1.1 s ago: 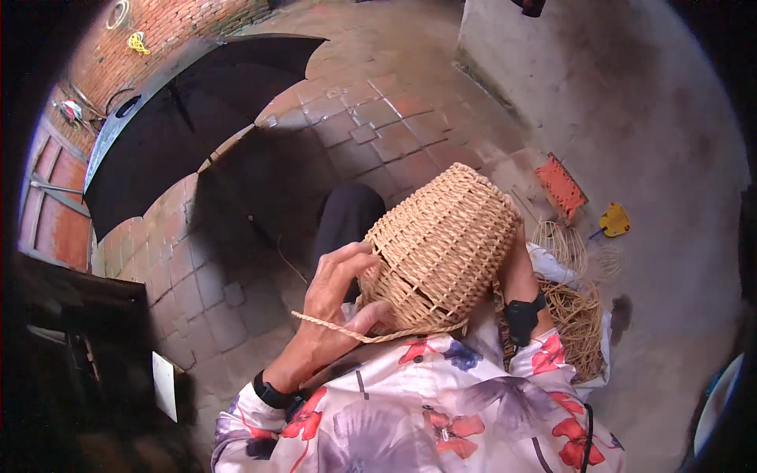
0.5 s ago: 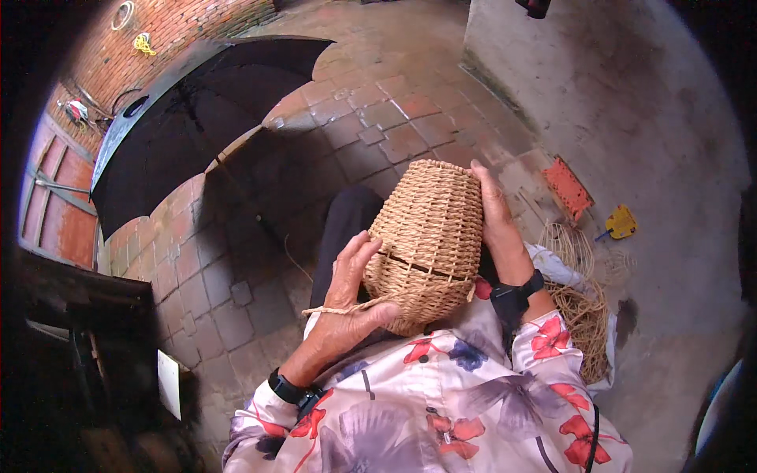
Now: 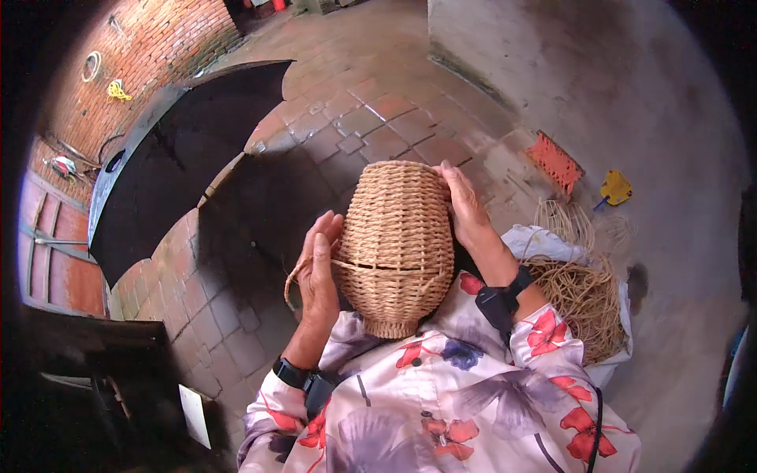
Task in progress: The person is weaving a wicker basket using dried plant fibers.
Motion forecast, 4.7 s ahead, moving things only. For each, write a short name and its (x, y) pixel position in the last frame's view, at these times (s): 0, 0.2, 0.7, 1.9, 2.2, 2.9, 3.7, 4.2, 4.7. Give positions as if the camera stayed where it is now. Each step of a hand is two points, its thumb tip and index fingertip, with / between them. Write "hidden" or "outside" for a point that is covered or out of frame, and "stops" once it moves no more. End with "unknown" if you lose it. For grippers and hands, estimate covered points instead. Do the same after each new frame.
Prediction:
left hand: (318, 233)/(329, 213) (317, 233)/(329, 214) (324, 229)/(338, 226) (316, 242)/(333, 255) (292, 241)/(304, 260) (290, 247)/(301, 263) (328, 255)/(344, 264) (314, 249)/(336, 253) (357, 259)/(356, 266)
right hand: (449, 161)/(430, 171) (442, 167)/(432, 173) (386, 169)/(397, 169) (443, 220)/(442, 220) (448, 228)/(441, 225) (419, 154)/(420, 145) (406, 175)/(412, 176) (416, 187)/(418, 175) (457, 220)/(453, 217)

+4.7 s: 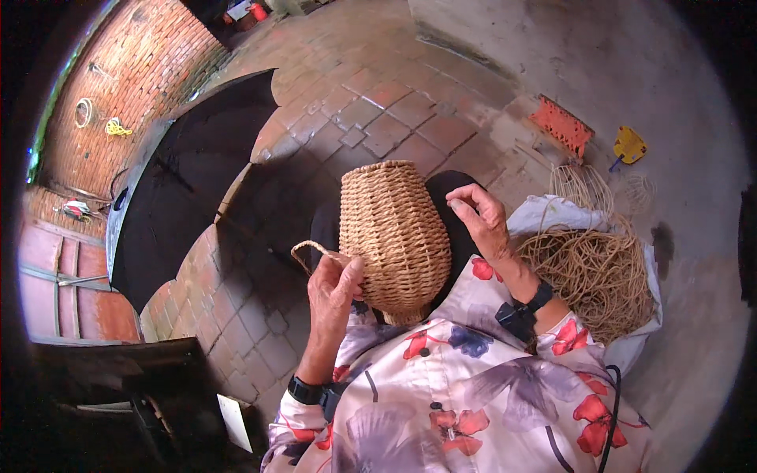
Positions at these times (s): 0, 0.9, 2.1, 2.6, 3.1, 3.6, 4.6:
long twisted fiber strand: hidden hidden hidden hidden (524, 240) (604, 198) (374, 237)
left hand: (353, 258)/(356, 264) (352, 269)/(352, 278) (332, 270)/(334, 278) (310, 270)/(310, 280) (320, 268)/(318, 279) (317, 267)/(312, 269) (179, 220)/(192, 222)
right hand: (454, 203)/(451, 200) (491, 201)/(485, 201) (586, 409)/(528, 407) (549, 292)/(537, 301) (495, 245)/(497, 235) (602, 213)/(589, 212) (553, 258)/(553, 257)

